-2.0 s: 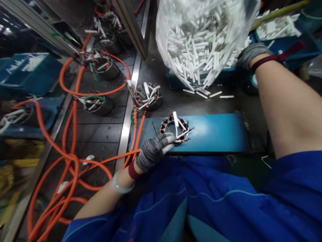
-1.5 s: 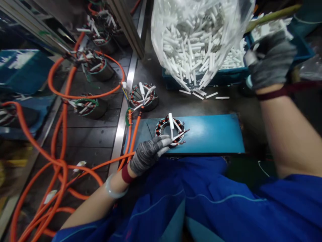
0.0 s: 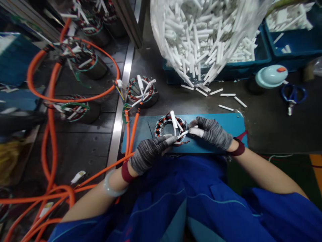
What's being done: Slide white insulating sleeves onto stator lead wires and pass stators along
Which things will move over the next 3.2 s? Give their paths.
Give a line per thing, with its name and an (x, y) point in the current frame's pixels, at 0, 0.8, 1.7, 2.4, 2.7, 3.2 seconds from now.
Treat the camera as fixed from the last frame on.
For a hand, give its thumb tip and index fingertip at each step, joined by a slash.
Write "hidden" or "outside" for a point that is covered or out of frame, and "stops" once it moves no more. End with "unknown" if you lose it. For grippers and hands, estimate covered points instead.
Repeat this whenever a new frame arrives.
copper-wound stator with leads: (170, 129) (169, 135) (164, 135) (161, 137) (162, 136) (159, 140)
white insulating sleeve: hidden (197, 135) (180, 143) (181, 148) (176, 148) (172, 148)
left hand: (169, 147)/(176, 138) (172, 145)/(173, 135) (168, 145)/(167, 137) (166, 148)/(169, 144) (166, 147)/(168, 142) (164, 149)/(167, 140)
right hand: (187, 131)/(187, 130) (197, 137)/(195, 133) (178, 144)/(173, 142) (177, 150)/(177, 149) (173, 143)/(172, 157) (172, 139)/(171, 157)

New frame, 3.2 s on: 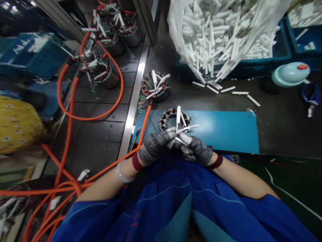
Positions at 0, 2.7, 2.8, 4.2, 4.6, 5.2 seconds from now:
copper-wound stator with leads: (175, 122) (34, 215) stops
copper-wound stator with leads: hidden (130, 128) (163, 130) (183, 130) (182, 131) (181, 125)
orange power cable: (143, 130) (143, 130) (143, 130) (143, 130) (133, 132) (114, 136)
left hand: (172, 141)/(176, 133) (130, 121)/(128, 114) (169, 127)/(164, 118) (118, 139)/(114, 131) unknown
right hand: (181, 131)/(180, 149) (207, 136)/(202, 132) (202, 130)/(200, 121) (189, 121)/(182, 121) (190, 118)/(183, 119) (198, 109)/(194, 115)

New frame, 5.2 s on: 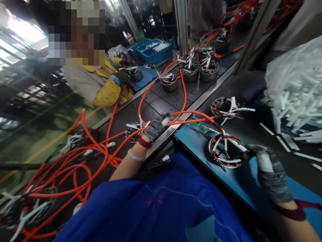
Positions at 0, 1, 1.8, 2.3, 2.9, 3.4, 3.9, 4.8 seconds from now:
orange power cable: (169, 123) (204, 135) stops
left hand: (168, 123)/(167, 119) (144, 105)/(134, 104) (158, 113)/(151, 106) (235, 148)/(231, 148) (236, 151)/(229, 152) (243, 154)/(241, 147) unknown
right hand: (259, 151)/(247, 152) (255, 151)/(244, 150) (253, 154)/(238, 147) (246, 149)/(238, 146) (235, 149)/(231, 151) (250, 166)/(251, 162) (310, 173)/(314, 181) (261, 162)/(256, 156)

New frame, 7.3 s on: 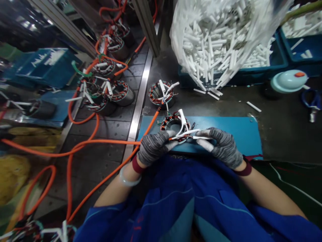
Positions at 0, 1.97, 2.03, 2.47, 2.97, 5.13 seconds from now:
copper-wound stator with leads: (176, 128) hidden (51, 198) stops
copper-wound stator with leads: (121, 93) (121, 93) (121, 93) (110, 105) (99, 132) (180, 149)
left hand: (176, 140)/(173, 133) (104, 137)/(90, 132) (125, 131)/(116, 121) (130, 108)/(119, 99) (130, 123)/(125, 109) (181, 138)/(180, 140)
right hand: (197, 141)/(194, 135) (200, 138)/(197, 138) (200, 138)/(197, 138) (201, 138)/(198, 137) (198, 138)/(196, 135) (182, 136)/(178, 133)

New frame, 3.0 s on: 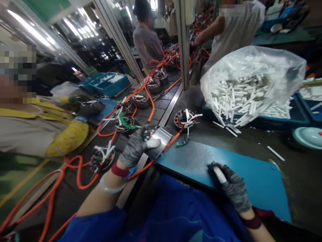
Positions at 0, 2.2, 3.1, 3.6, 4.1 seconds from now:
copper-wound stator with leads: (155, 141) (206, 170) (197, 156) (194, 154) (195, 157)
left hand: (160, 139)/(157, 126) (198, 164)/(196, 166) (196, 168)/(199, 150) (192, 167)/(195, 155) (204, 169)/(202, 156)
right hand: (214, 169)/(210, 165) (200, 162)/(195, 158) (220, 149)/(222, 147) (234, 132)/(237, 131) unknown

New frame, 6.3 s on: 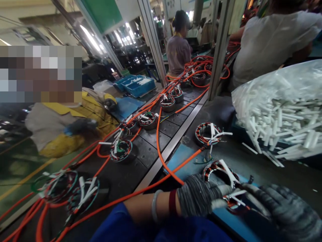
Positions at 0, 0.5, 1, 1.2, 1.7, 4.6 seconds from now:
copper-wound stator with leads: (222, 183) (228, 182) (233, 184) (231, 184) (230, 184) (131, 142)
white insulating sleeve: hidden hidden (274, 158) (270, 157) (282, 227) hidden
left hand: (222, 207)/(229, 201) (222, 197)/(230, 185) (231, 204)/(233, 185) (231, 201)/(232, 185) (230, 202)/(234, 192) (244, 205)/(232, 174)

